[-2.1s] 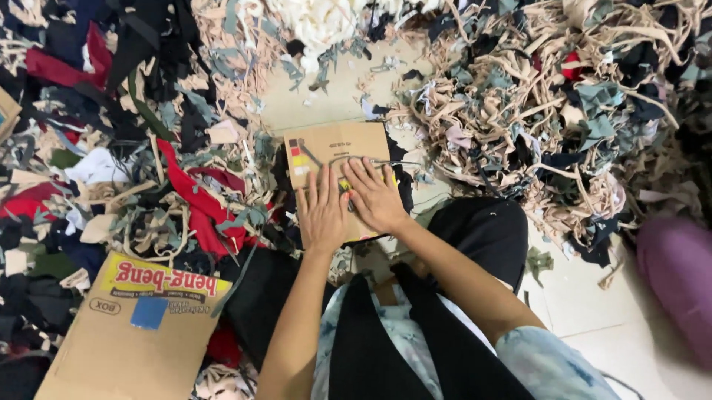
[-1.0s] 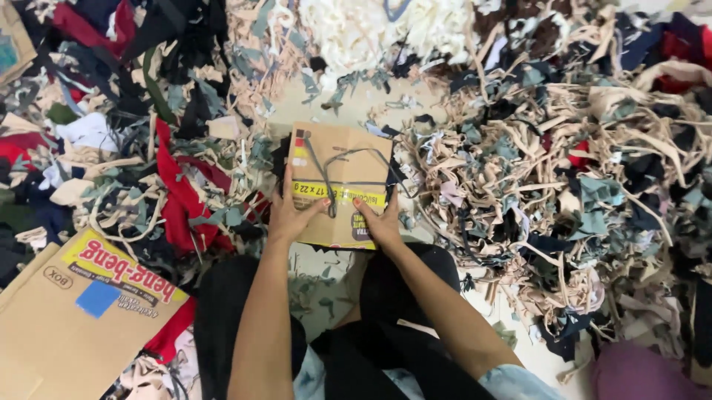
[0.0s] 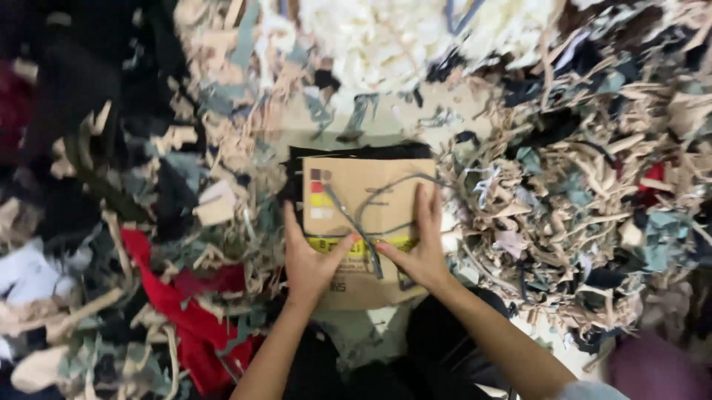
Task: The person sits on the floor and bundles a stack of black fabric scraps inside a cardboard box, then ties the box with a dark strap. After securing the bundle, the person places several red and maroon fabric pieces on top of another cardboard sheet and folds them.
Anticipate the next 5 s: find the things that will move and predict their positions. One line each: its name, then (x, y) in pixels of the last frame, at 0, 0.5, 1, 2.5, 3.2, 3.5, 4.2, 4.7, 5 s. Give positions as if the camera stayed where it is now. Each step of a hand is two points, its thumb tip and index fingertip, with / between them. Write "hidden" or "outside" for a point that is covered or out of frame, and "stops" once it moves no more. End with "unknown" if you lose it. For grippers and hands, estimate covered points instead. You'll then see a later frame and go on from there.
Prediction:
cardboard-covered bundle of black fabric: (367, 228) (351, 250) (347, 239) (384, 284) (406, 300) (403, 326) stops
dark gray tying strap: hidden hidden hidden hidden hidden (363, 343) (327, 397) (321, 354) (281, 399)
bright red fabric piece: (184, 317) (184, 317) (184, 317) (184, 317) (184, 317) (184, 317) (184, 317) (73, 324) outside
left hand: (358, 240)/(287, 200) (338, 263)/(293, 241) (329, 262)/(285, 240) (342, 325)/(321, 297) (340, 306)/(327, 291) (337, 319)/(323, 309) (275, 364)/(288, 357) (97, 333)/(94, 333) outside
right hand: (372, 246)/(420, 182) (349, 269)/(356, 235) (342, 268)/(346, 240) (383, 296)/(387, 267) (446, 304)/(467, 270) (401, 377)/(400, 369) outside (497, 368)/(491, 369) (479, 375)/(471, 370)

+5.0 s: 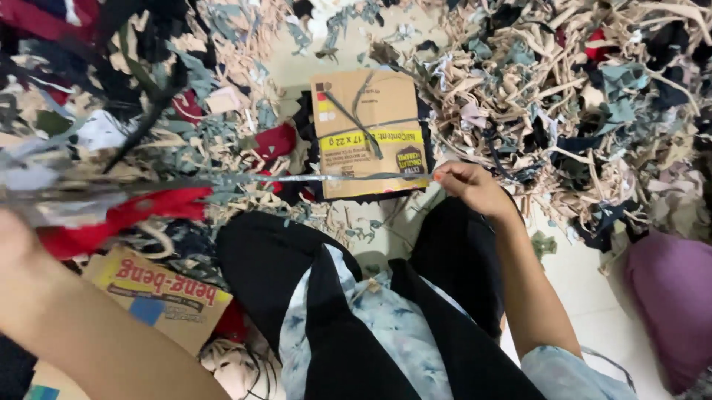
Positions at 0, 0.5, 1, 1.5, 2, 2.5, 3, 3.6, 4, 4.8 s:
cardboard-covered bundle of black fabric: (368, 134) (368, 134) (368, 134) (368, 134) (368, 134) (360, 147) (370, 157) (370, 157) (370, 157) (363, 200)
dark gray tying strap: (261, 180) (307, 202) (297, 223) (393, 229) (363, 161) (336, 163) (363, 77) (377, 105) (379, 99) hidden
bright red fabric piece: (128, 217) (194, 199) stops
left hand: (17, 205)/(20, 193) (236, 180)/(239, 172) (39, 189)/(21, 181) (357, 226)/(358, 221) (320, 181)/(296, 182) (316, 139)/(297, 123) (295, 88)/(294, 84) (316, 110)/(313, 118) (333, 96)/(332, 100) (314, 159)/(312, 160)
right hand: (440, 181)/(433, 182) (351, 219)/(350, 227) (448, 185)/(432, 191) (446, 229)/(431, 238) (406, 169)/(420, 148) (375, 218)/(383, 204) (438, 81)/(437, 79) (414, 116)/(417, 119) (425, 120)/(425, 125) (422, 160)/(420, 166)

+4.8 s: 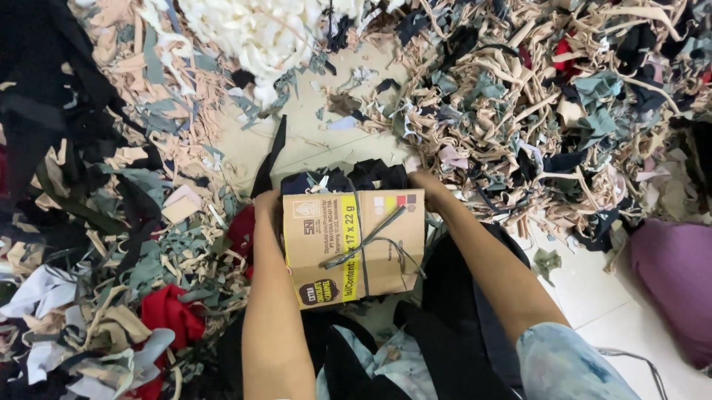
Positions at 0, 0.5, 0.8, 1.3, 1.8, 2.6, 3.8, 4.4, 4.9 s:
cardboard-covered bundle of black fabric: (353, 246) (355, 264) (354, 254) (350, 209) (383, 281) stops
dark gray tying strap: hidden hidden hidden hidden (454, 232) (519, 292) (367, 296) (336, 255) (433, 311)
left hand: (285, 206)/(282, 205) (287, 240)/(280, 241) (285, 235)/(283, 235) (275, 228)/(269, 227) (247, 296)/(244, 285) (268, 316)/(260, 291) (392, 351)/(407, 324) (391, 334)/(381, 333) (470, 335)/(468, 314)
right hand: (406, 182)/(404, 187) (419, 234)/(417, 234) (413, 229)/(408, 231) (405, 195)/(408, 181) (484, 226)/(475, 223) (601, 321)/(574, 315) (433, 273)/(464, 276) (452, 300)/(444, 270) (491, 366)/(481, 272)

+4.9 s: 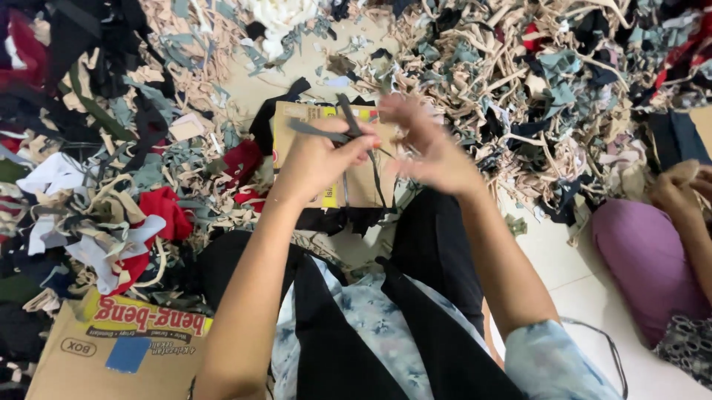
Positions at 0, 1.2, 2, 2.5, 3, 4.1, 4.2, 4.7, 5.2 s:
cardboard-covered bundle of black fabric: (336, 157) (330, 165) stops
dark gray tying strap: (347, 124) (298, 167) (311, 155) (323, 147) (319, 152) (329, 160) (326, 156) (318, 154) (327, 150)
left hand: (371, 144)/(374, 137) (325, 199)/(294, 150) (327, 99)/(340, 123) (336, 65)/(327, 65) (323, 168)/(318, 154) (232, 173)/(253, 183) (223, 180)/(243, 189) (280, 180)/(273, 175) (302, 144)/(301, 147)
right hand: (383, 163)/(385, 111) (463, 102)/(460, 109) (325, 169)/(317, 168) (324, 154)/(325, 155) (323, 147)/(325, 149) (362, 145)/(370, 143) (361, 145)/(368, 143) (356, 144)/(358, 142) (356, 145)/(357, 144)

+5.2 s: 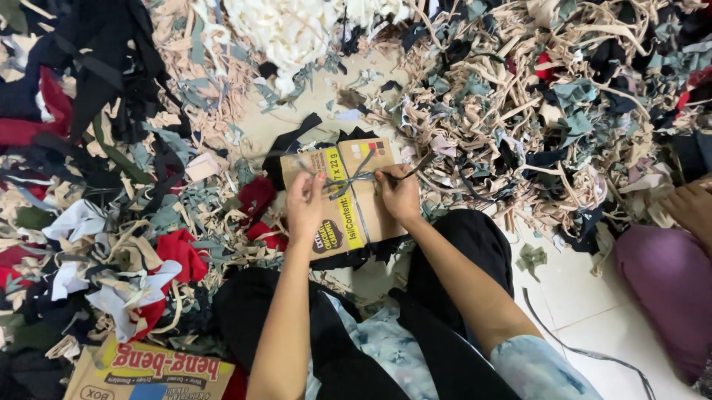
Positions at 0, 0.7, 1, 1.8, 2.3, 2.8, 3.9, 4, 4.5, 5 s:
dark gray tying strap: (347, 181) (343, 180) (342, 180) (338, 176) (345, 158) (345, 143) (338, 178) (338, 179) (352, 168) (362, 164)
left hand: (323, 178)/(322, 180) (324, 171)/(326, 180) (311, 176)/(313, 182) (332, 191)/(327, 186) (344, 183)/(343, 181) (349, 176)/(350, 177) (341, 182)/(346, 178) (343, 181)/(341, 175) (349, 187)/(328, 174) (346, 184)/(336, 181)
right hand: (376, 174)/(378, 173) (359, 155)/(356, 170) (366, 168)/(373, 172) (352, 187)/(358, 183) (354, 181)/(358, 171) (351, 186)/(355, 179) (355, 191)/(356, 175) (350, 190)/(355, 181) (356, 181)/(348, 177) (353, 180)/(352, 181)

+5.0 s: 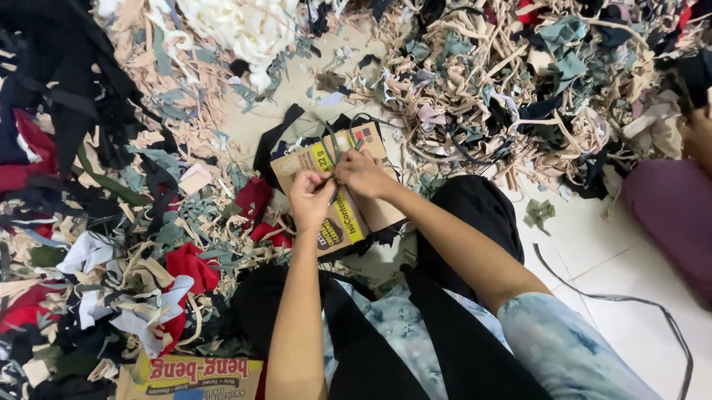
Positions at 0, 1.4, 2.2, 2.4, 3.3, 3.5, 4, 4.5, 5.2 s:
cardboard-covered bundle of black fabric: (338, 189) (338, 189) (337, 194) (335, 197) (348, 198) (347, 199) (347, 205) (345, 218) (340, 214)
left hand: (334, 181)/(322, 180) (320, 209)/(322, 207) (345, 200)/(329, 196) (339, 203)/(334, 207) (340, 207)/(313, 189) (340, 207)/(290, 191) (290, 194)/(291, 205) (279, 210)/(292, 220) (316, 189)/(295, 174)
right hand: (339, 175)/(339, 176) (352, 157)/(358, 155) (323, 165)/(333, 145) (317, 164)/(337, 143) (406, 198)/(415, 189) (402, 183)/(404, 196) (399, 146)/(410, 153) (381, 151)/(386, 166) (331, 188)/(332, 155)

